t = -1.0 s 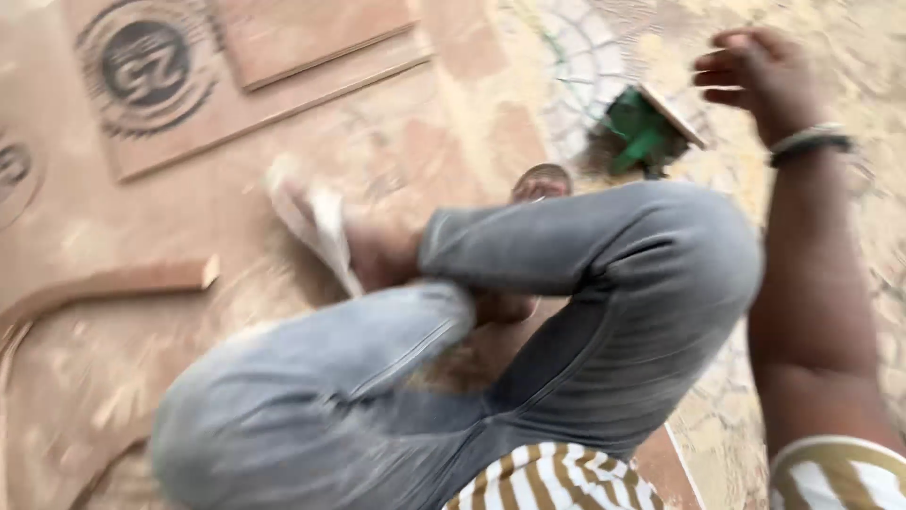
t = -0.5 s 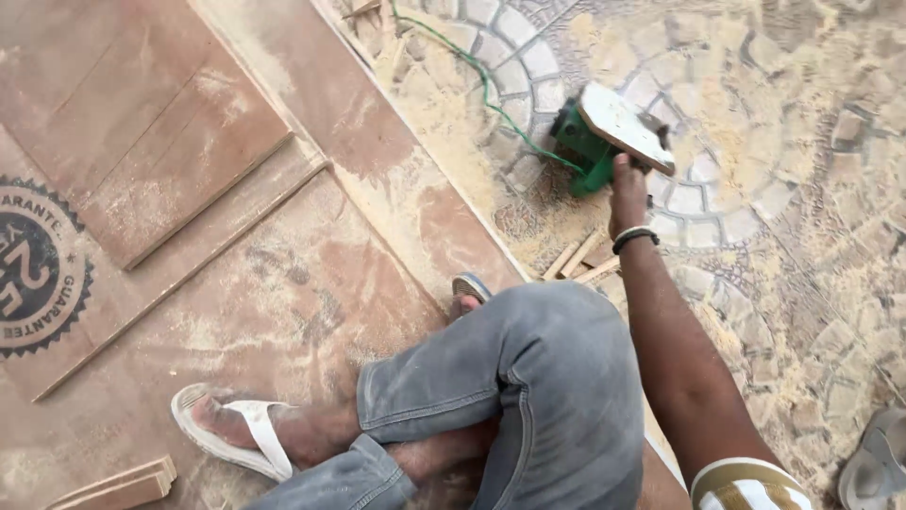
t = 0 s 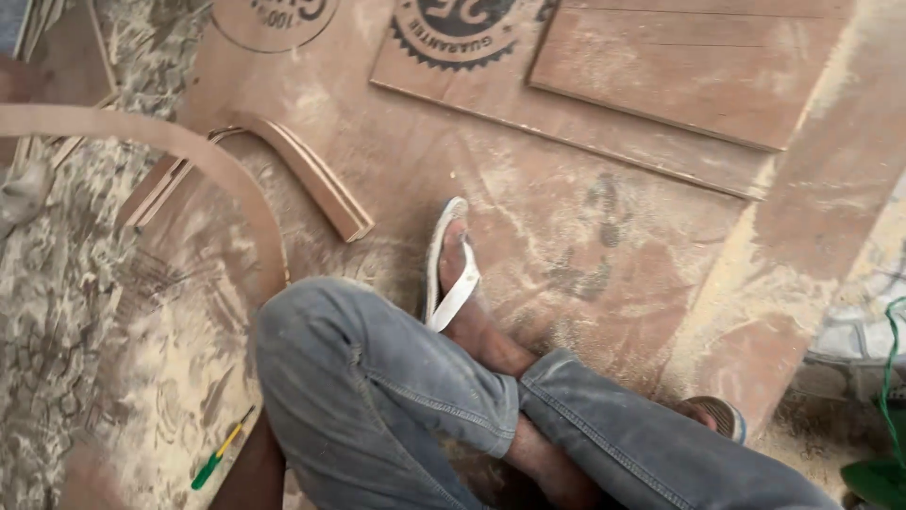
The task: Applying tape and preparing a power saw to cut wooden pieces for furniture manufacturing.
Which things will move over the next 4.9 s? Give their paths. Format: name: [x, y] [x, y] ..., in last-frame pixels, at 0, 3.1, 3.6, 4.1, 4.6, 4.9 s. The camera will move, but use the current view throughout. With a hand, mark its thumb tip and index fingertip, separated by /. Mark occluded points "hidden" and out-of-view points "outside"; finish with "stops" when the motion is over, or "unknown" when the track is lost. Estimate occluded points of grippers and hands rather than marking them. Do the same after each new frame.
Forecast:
green circular saw with plywood base: hidden hidden hidden [742, 243] [688, 244] [696, 252]
curved plywood strip: [212, 159] [278, 133] [285, 138] [296, 138] stops
left hand: [285, 383]/[264, 364] [358, 196]/[346, 200] [361, 198]/[349, 203] [331, 196]/[318, 203] [557, 158]/[552, 167] [589, 190]/[570, 200]

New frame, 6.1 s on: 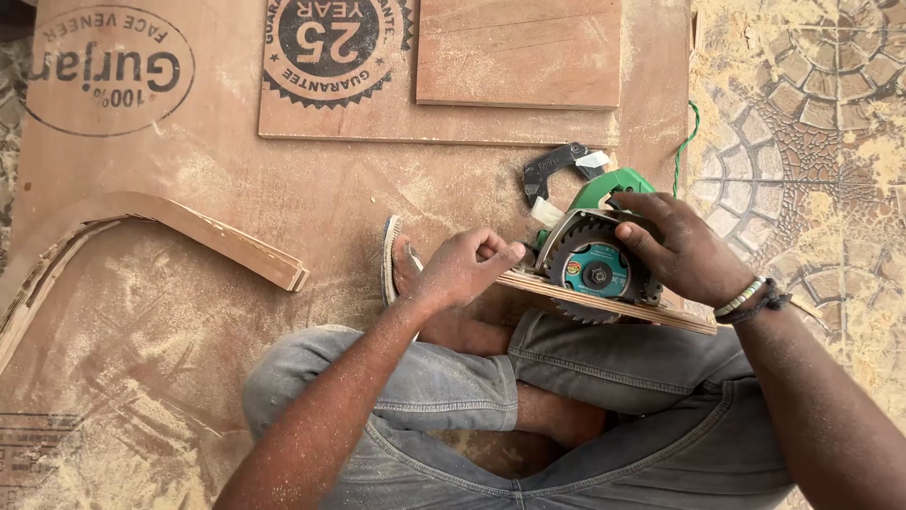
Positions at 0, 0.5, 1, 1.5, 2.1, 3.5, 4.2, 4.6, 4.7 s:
black blade guard: [555, 163] [555, 163] [555, 163] [555, 163] [554, 111] [653, 219] [629, 224] [613, 236] [626, 225]
folded white tape piece: [546, 213] [535, 206] [495, 188] hidden hidden [422, 238] stops
white tape strip: [592, 160] [592, 160] [592, 160] [592, 160] [564, 142] [611, 216] hidden hidden hidden
left hand: [522, 248]/[499, 258] [566, 227]/[554, 229] [502, 200]/[498, 192] [509, 205]/[476, 180] [522, 154]/[511, 148] [550, 221]/[537, 223] [500, 181]/[535, 206] [507, 188]/[553, 217] [522, 194]/[546, 207]
right hand: [621, 230]/[619, 201] [601, 226]/[606, 215] [599, 230]/[603, 212] [624, 241]/[613, 214] [628, 262]/[609, 214] [619, 225]/[635, 234] [766, 168]/[776, 175] [630, 234]/[607, 238] [643, 227]/[617, 225]

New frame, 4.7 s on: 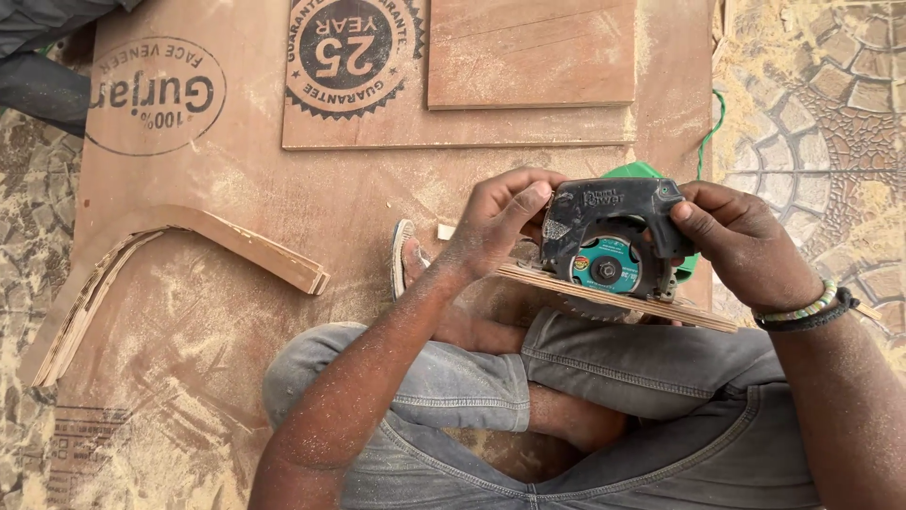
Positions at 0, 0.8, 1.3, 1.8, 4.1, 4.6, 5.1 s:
black blade guard: [609, 201] [605, 190] [690, 117] [678, 136] [596, 184] [577, 196] [588, 216]
left hand: [535, 180]/[570, 193] [541, 183]/[545, 184] [464, 154]/[455, 168] [456, 182]/[448, 198] [560, 196]/[527, 178] [552, 210]/[520, 194] [567, 227]/[537, 211]
right hand: [678, 208]/[653, 207] [678, 213]/[650, 208] [717, 200]/[721, 166] [728, 203]/[728, 143] unknown

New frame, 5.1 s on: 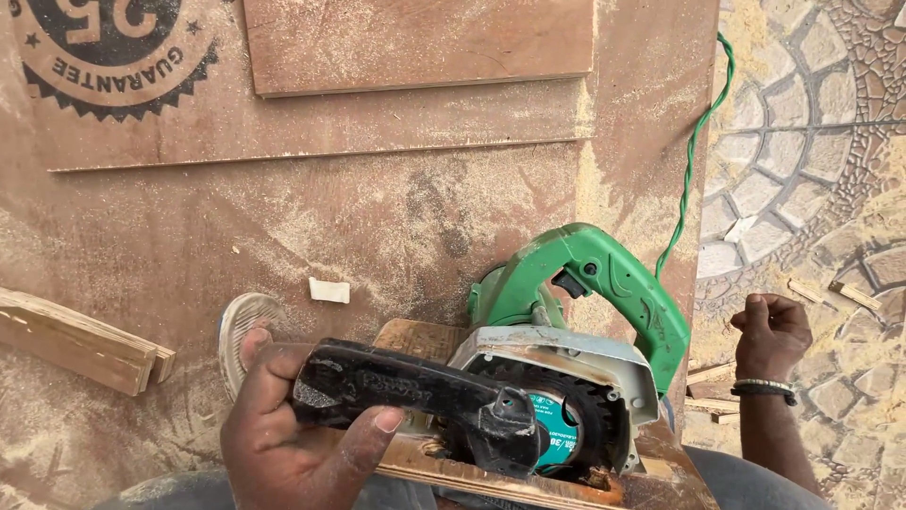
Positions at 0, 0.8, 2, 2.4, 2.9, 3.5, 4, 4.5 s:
black blade guard: [418, 390] [527, 353] [526, 338] [523, 336] [517, 328] stops
left hand: [391, 401]/[350, 370] [437, 381]/[448, 354] [427, 370]/[421, 343] [428, 367]/[422, 337] [429, 368]/[424, 352] [427, 370]/[429, 328] [431, 361]/[433, 319] [433, 357]/[436, 314]
right hand: [756, 294]/[757, 302] [667, 326]/[664, 287] [591, 353]/[593, 325] [587, 349]/[594, 328] [589, 336]/[593, 316] [616, 342]/[614, 321] [598, 363]/[598, 345] [590, 352]/[606, 333]

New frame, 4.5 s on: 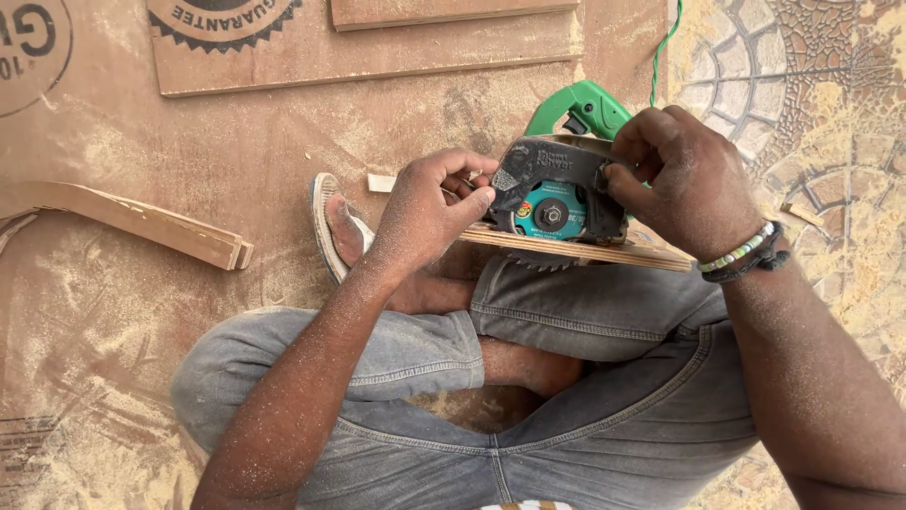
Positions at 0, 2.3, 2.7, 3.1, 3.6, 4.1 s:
black blade guard: [559, 162] hidden [619, 96] [568, 120] [562, 125] [564, 104]

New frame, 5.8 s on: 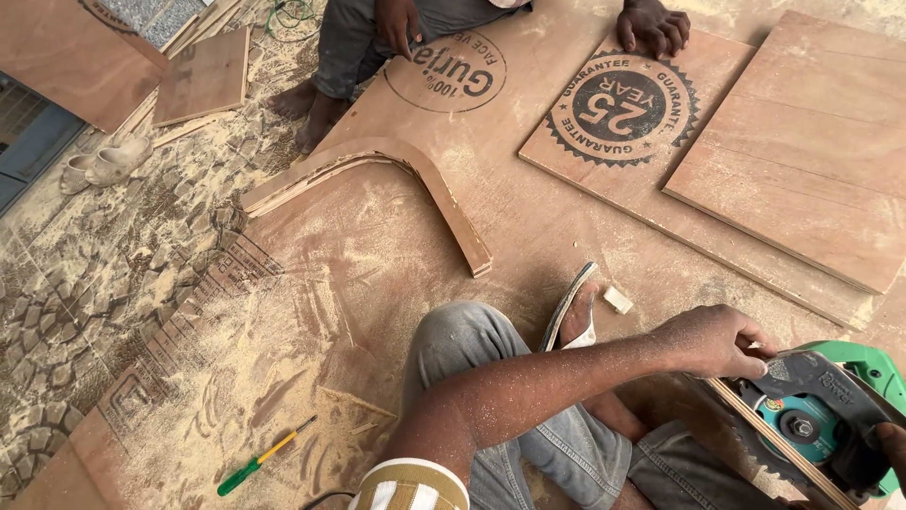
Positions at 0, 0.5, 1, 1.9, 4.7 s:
black blade guard: [827, 382] [820, 382] [824, 381] [828, 376] [811, 393]
left hand: [762, 378]/[771, 354] [762, 378]/[769, 355] [762, 377]/[769, 353] [762, 371]/[769, 349] [748, 377]/[749, 358]

